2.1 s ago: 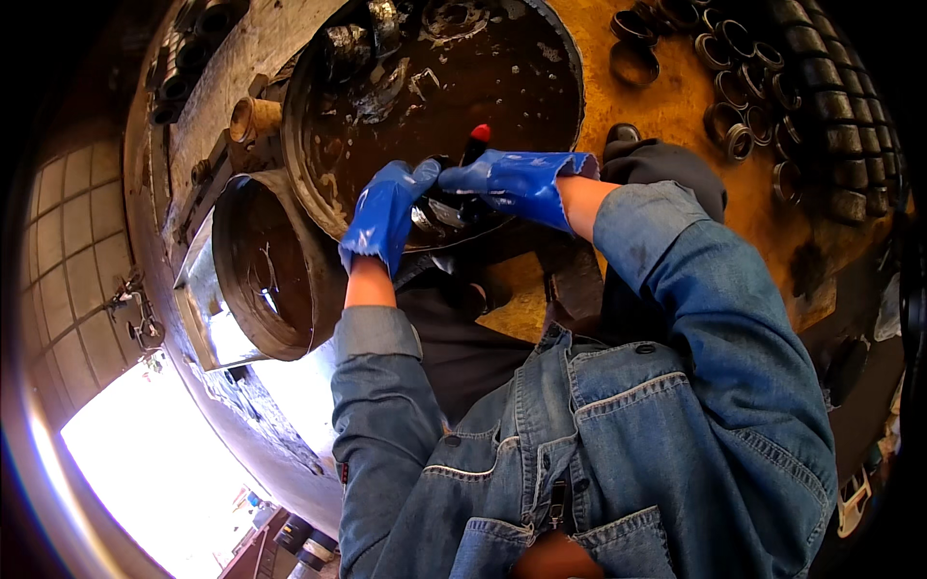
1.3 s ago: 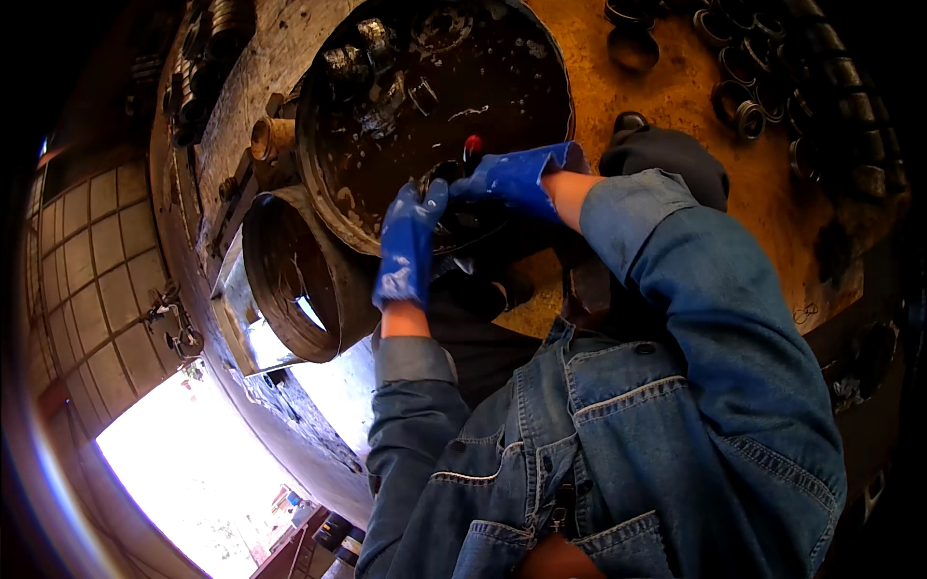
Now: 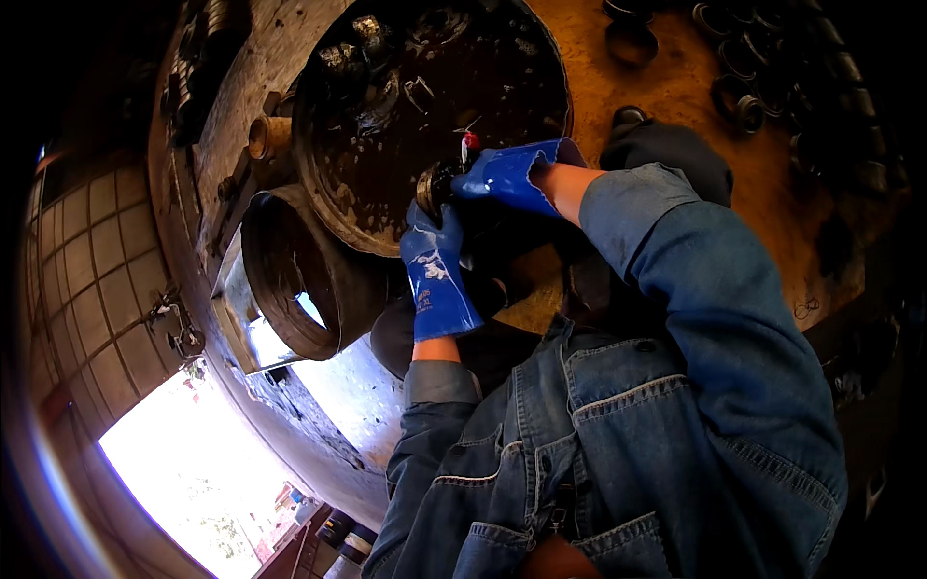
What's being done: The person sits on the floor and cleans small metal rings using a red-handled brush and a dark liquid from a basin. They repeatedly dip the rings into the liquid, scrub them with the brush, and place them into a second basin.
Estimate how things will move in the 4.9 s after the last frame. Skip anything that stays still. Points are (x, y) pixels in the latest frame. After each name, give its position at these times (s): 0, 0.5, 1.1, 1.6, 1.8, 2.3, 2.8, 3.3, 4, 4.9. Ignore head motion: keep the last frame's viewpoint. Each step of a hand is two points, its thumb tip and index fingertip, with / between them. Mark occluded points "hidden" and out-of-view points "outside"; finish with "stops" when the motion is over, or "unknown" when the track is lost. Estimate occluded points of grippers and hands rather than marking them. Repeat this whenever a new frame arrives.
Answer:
red-tipped brush: (469, 153) (456, 179) (478, 118) (465, 153) (467, 174) (489, 96) (491, 117) (491, 115) (481, 112) (493, 122)
shiny metal ring: (439, 193) (442, 203) (455, 191) (439, 185) (442, 182) (453, 180) (457, 189) (453, 186) (444, 187) (455, 182)
left hand: (447, 210)/(419, 207) (432, 192)/(425, 191) (432, 194)/(431, 173) (441, 203)/(429, 177) (450, 173)/(439, 176) (454, 196)/(435, 181) (451, 214)/(431, 194) (451, 209)/(436, 193) (440, 212)/(419, 197) (453, 203)/(433, 187)
right hand: (461, 186)/(470, 191) (447, 183)/(444, 173) (474, 138)/(493, 136) (452, 176)/(466, 171) (458, 190)/(470, 187) (461, 125)/(470, 122) (468, 135)/(481, 130) (465, 137)/(479, 142) (456, 132)/(466, 132) (463, 150)/(470, 143)

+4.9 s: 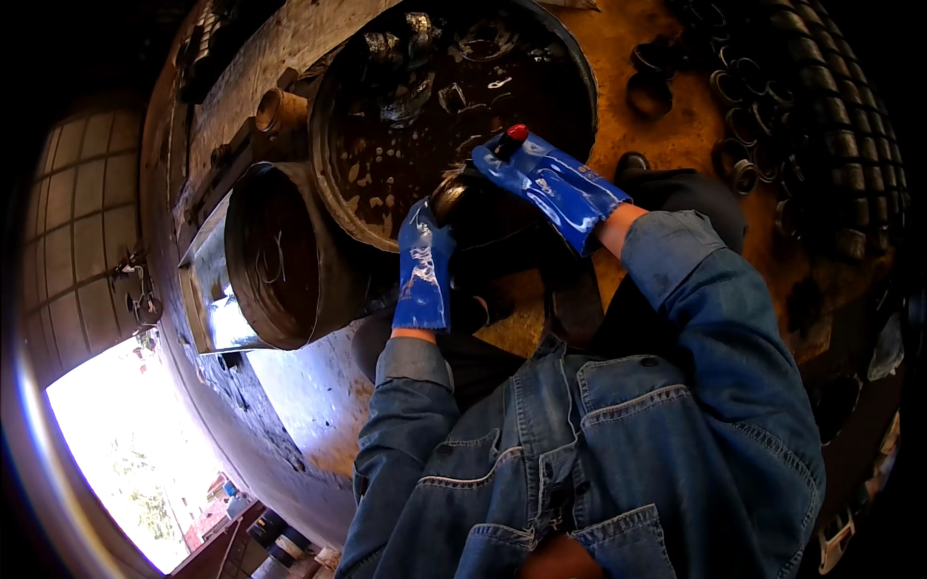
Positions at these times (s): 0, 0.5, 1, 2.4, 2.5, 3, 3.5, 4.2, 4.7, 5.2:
red-tipped brush: (508, 145) (486, 145) (474, 169) (446, 230) (486, 167) (472, 180) (488, 147) (473, 189) (483, 162) (502, 145)
shiny metal ring: (455, 197) (443, 199) (439, 206) (416, 217) (447, 201) (443, 210) (450, 188) (440, 206) (442, 201) (469, 187)
left hand: (450, 217)/(432, 198) (443, 220)/(428, 204) (449, 216)/(433, 202) (435, 221)/(416, 213) (454, 214)/(430, 206) (453, 216)/(431, 206) (444, 194)/(424, 172) (453, 213)/(433, 194) (450, 210)/(427, 190) (470, 189)/(447, 169)
right hand: (476, 166)/(482, 160) (460, 167)/(471, 167) (467, 196)/(450, 191) (450, 237)/(438, 202) (474, 190)/(480, 177) (462, 200)/(457, 184) (467, 158)/(480, 173) (464, 206)/(461, 190) (455, 195)/(454, 178) (490, 155)/(500, 167)

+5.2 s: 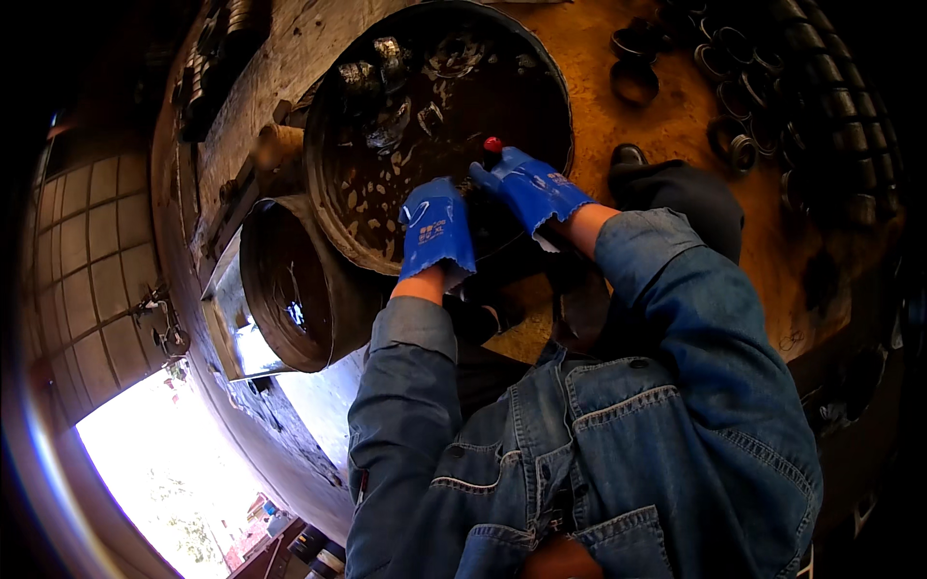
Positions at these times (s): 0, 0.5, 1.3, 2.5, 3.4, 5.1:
red-tipped brush: (491, 156) (441, 253) (486, 154) (487, 145) (470, 160) (448, 135)
shiny metal ring: (466, 200) (426, 213) (447, 211) (451, 205) (437, 225) (438, 209)
left hand: (466, 202)/(444, 184) (455, 246)/(432, 227) (452, 232)/(427, 226) (446, 224)/(426, 215) (425, 224)/(414, 218) (420, 216)/(413, 223)
right hand: (479, 168)/(492, 178) (434, 258)/(409, 230) (462, 172)/(468, 175) (461, 162)/(470, 165) (452, 170)/(462, 185) (439, 160)/(467, 162)

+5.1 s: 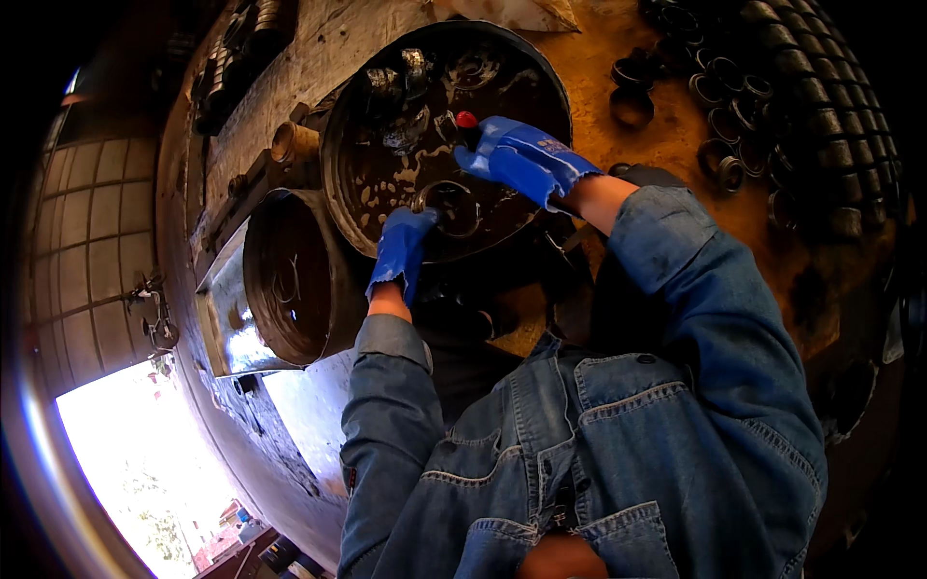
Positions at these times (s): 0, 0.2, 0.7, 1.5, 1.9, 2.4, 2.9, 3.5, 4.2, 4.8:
red-tipped brush: (468, 135) (485, 129) (481, 121) (484, 119) (470, 124) (472, 121) (477, 119) (471, 122) stops
left hand: (432, 212)/(424, 220) (423, 218)/(426, 216) (429, 237)/(432, 221) (428, 247)/(438, 225) (426, 224)/(434, 209) (431, 217)/(437, 206) (421, 241)/(426, 230) (415, 260)/(417, 250) (415, 267)/(413, 258) (427, 239)/(423, 236)
right hand: (459, 155)/(481, 162) (477, 145)/(493, 147) (474, 136)/(488, 138) (477, 136)/(490, 135) (471, 137)/(482, 134) (476, 136)/(487, 135) (477, 135)/(486, 134) (474, 138)/(483, 139) stops

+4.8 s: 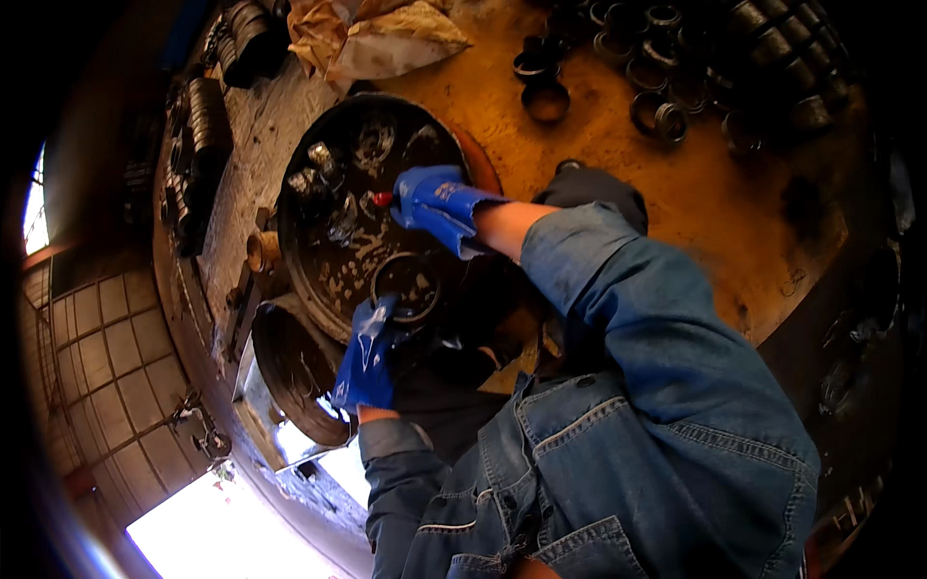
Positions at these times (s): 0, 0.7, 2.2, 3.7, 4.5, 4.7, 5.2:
red-tipped brush: (390, 201) (430, 212) (458, 227) (435, 212) (420, 221) (423, 284) (416, 244)
shiny metal ring: (406, 287) outside hidden hidden hidden hidden hidden
shiny metal ring: hidden hidden hidden (422, 262) (420, 270) (418, 282) (423, 273)
left hand: (395, 312)/(394, 308) (337, 32)/(343, 29) (324, 238)/(320, 249) (409, 263)/(397, 251) (408, 277)/(404, 264) (404, 273)/(396, 266) (402, 268)/(394, 266)
right hand: (401, 214)/(407, 207) (445, 227)/(448, 223) (450, 232)/(458, 225) (427, 227)/(445, 218) (410, 239)/(422, 232) (414, 275)/(414, 264) (418, 279)/(422, 274)

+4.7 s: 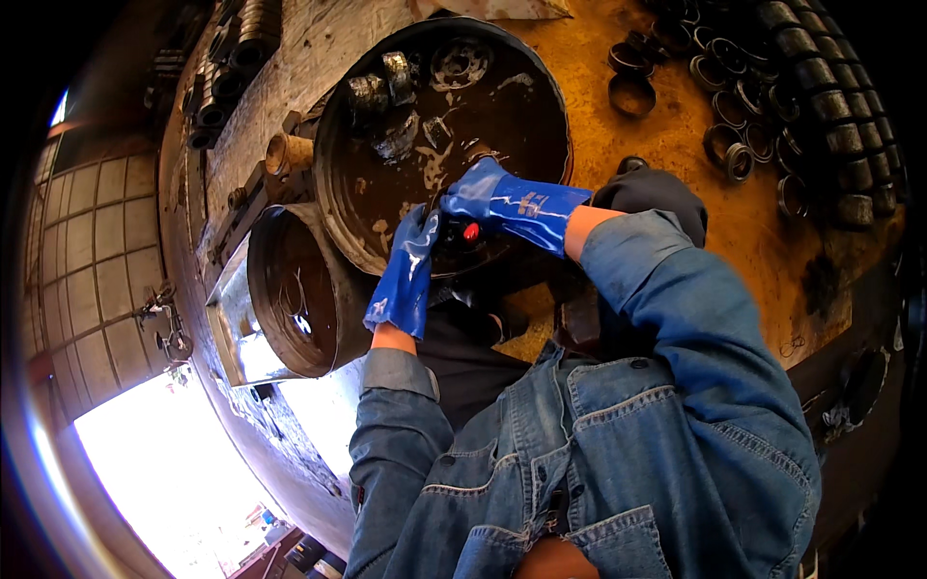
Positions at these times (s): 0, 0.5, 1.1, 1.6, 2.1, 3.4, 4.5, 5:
red-tipped brush: (469, 227) (478, 183) (465, 233) (500, 168) (476, 212) (486, 185) (473, 236) (475, 219)
left hand: (445, 211)/(436, 201) (447, 205)/(436, 200) (442, 207)/(435, 207) (451, 194)/(437, 195) (456, 195)/(439, 191) (458, 222)/(433, 217) (462, 209)/(451, 207) (460, 221)/(453, 223)
right hand: (463, 216)/(465, 204) (472, 220)/(472, 217) (480, 237)/(480, 225) (475, 205)/(465, 213) (478, 228)/(484, 220) (471, 220)/(480, 224) (491, 237)/(493, 226) (486, 227)/(487, 215)

